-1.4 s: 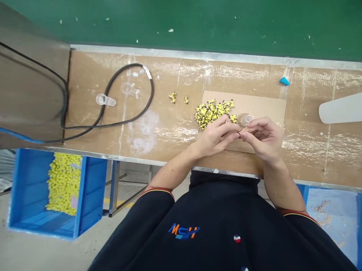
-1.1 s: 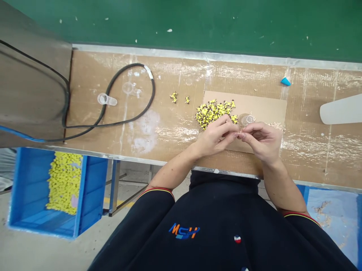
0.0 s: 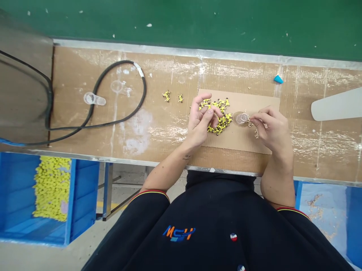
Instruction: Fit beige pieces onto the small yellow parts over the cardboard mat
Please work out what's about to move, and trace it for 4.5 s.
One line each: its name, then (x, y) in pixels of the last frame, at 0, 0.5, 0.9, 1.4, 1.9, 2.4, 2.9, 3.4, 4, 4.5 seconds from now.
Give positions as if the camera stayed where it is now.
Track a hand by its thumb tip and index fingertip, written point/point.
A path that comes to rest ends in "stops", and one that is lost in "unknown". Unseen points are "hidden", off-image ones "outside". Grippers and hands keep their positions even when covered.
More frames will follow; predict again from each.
small yellow and black part: hidden (215, 112) (219, 111) (224, 116) (228, 118) (230, 126) (233, 129) stops
tiny beige piece: (249, 120) (246, 119) (246, 119) (247, 120) (246, 123) (239, 127) (235, 129) (235, 129) hidden hidden
left hand: (213, 111)/(211, 99) (218, 113)/(220, 112) (222, 115)/(223, 106) (225, 120)/(222, 118) (232, 129)/(229, 118) (233, 131)/(232, 126) (233, 133)/(231, 129) (234, 134)/(232, 130) (231, 132)/(232, 132) (231, 132)/(232, 130)
right hand: (252, 119)/(249, 120) (249, 119)/(247, 119) (249, 119)/(247, 120) (252, 119)/(249, 120) (245, 123)/(247, 123) (239, 128)/(241, 129) (235, 130)/(237, 132) (234, 129)/(236, 132) (233, 130)/(236, 132) (235, 131)/(234, 127)

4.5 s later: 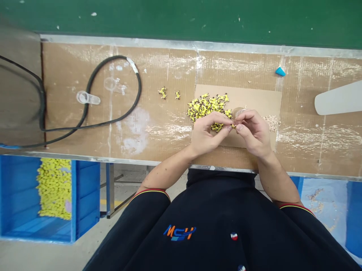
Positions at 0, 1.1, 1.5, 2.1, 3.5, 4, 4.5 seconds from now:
small yellow and black part: (233, 126) (233, 129) (233, 131) (234, 131) (194, 92) (174, 93) (152, 94)
left hand: (231, 129)/(232, 127) (231, 129)/(232, 130) (232, 132)/(233, 132) (232, 132)/(234, 132) (191, 98)/(190, 96) (179, 101)/(181, 91) (204, 112)/(208, 110)
right hand: (235, 127)/(235, 123) (233, 129)/(237, 132) (234, 131)/(237, 134) (234, 132)/(238, 134) (243, 128)/(249, 124) (274, 107)/(275, 106) (259, 125)/(258, 124)

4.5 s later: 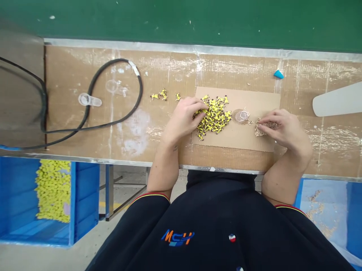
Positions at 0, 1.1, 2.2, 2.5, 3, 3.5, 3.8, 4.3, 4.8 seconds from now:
tiny beige piece: hidden hidden hidden (235, 138) (236, 131) (248, 118) (246, 117) (244, 118) (250, 118)
left hand: (204, 114)/(208, 112) (182, 95)/(181, 90) (238, 139)/(240, 137) (236, 141)/(234, 142) (232, 132)/(232, 132) (207, 111)/(218, 107) (213, 111)/(219, 105) (206, 107)/(213, 103) (209, 118)/(222, 102)
right hand: (258, 127)/(258, 125) (258, 120)/(256, 122) (236, 136)/(236, 139) (233, 139)/(235, 141) (240, 128)/(240, 129) (251, 117)/(249, 118) (249, 117)/(248, 118) (248, 118)/(247, 120) (252, 119)/(252, 120)

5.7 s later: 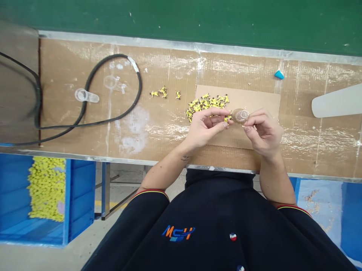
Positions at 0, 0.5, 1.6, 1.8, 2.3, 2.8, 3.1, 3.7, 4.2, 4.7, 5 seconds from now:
small yellow and black part: (227, 119) (228, 121) (231, 125) (232, 127) stops
tiny beige piece: (243, 126) (244, 126) (241, 125) (239, 128) (236, 128) (235, 128) hidden hidden hidden hidden hidden
left hand: (231, 125)/(232, 116) (232, 129)/(235, 118) (233, 130)/(236, 122) (234, 130)/(235, 124) (235, 136)/(235, 127) (232, 132)/(237, 127) (232, 130)/(236, 127) (231, 128)/(234, 127) stops
right hand: (243, 127)/(245, 127) (243, 127)/(245, 129) (241, 126)/(242, 127) (238, 128)/(239, 129) (235, 128)/(237, 130) (234, 128)/(236, 130) (233, 128)/(236, 130) (233, 127)/(236, 129) (233, 129)/(237, 123) stops

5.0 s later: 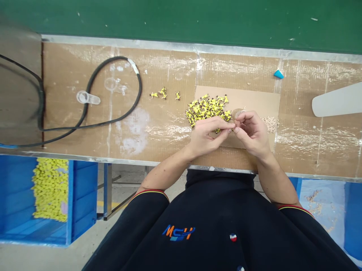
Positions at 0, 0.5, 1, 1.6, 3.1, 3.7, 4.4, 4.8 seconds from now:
small yellow and black part: (232, 129) (233, 129) (235, 130) (226, 116) (162, 91) stops
tiny beige piece: hidden hidden hidden hidden hidden hidden (264, 109) (250, 122)
left hand: (231, 131)/(233, 130) (230, 131)/(234, 130) (232, 133)/(233, 133) (220, 120)/(220, 119) (203, 108)/(206, 105) (203, 108)/(204, 110) (205, 106)/(205, 107) (221, 124)/(222, 127)
right hand: (232, 130)/(236, 123) (232, 130)/(237, 124) (234, 135)/(239, 134) (237, 133)/(242, 129) (259, 120)/(257, 122) (269, 113)/(268, 113) (266, 111)/(263, 110) (250, 124)/(253, 122)

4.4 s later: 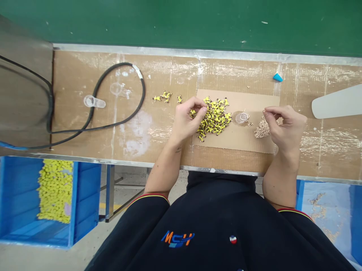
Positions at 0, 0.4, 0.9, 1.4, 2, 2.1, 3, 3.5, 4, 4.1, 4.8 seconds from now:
small yellow and black part: (193, 113) hidden hidden hidden hidden hidden (227, 125) (231, 129) (234, 132) stops
tiny beige piece: (264, 111) (250, 124) (235, 132) (235, 133) (247, 119) (246, 119) (247, 125) (239, 133) (236, 133) (236, 133) hidden
left hand: (206, 109)/(206, 110) (221, 126)/(223, 129) (235, 133)/(234, 133) (234, 135)/(232, 134) (208, 120)/(220, 117) (212, 118)/(223, 117) (227, 127)/(229, 124) (234, 134)/(231, 130) (235, 135)/(234, 131) (235, 136)/(234, 132) (234, 136)/(235, 134)
right hand: (266, 113)/(263, 112) (250, 126)/(253, 124) (235, 135)/(240, 131) (234, 135)/(236, 137) (250, 121)/(249, 123) (250, 121)/(249, 122) (249, 127)/(250, 128) (239, 133)/(241, 134) (237, 134)/(238, 135) stops

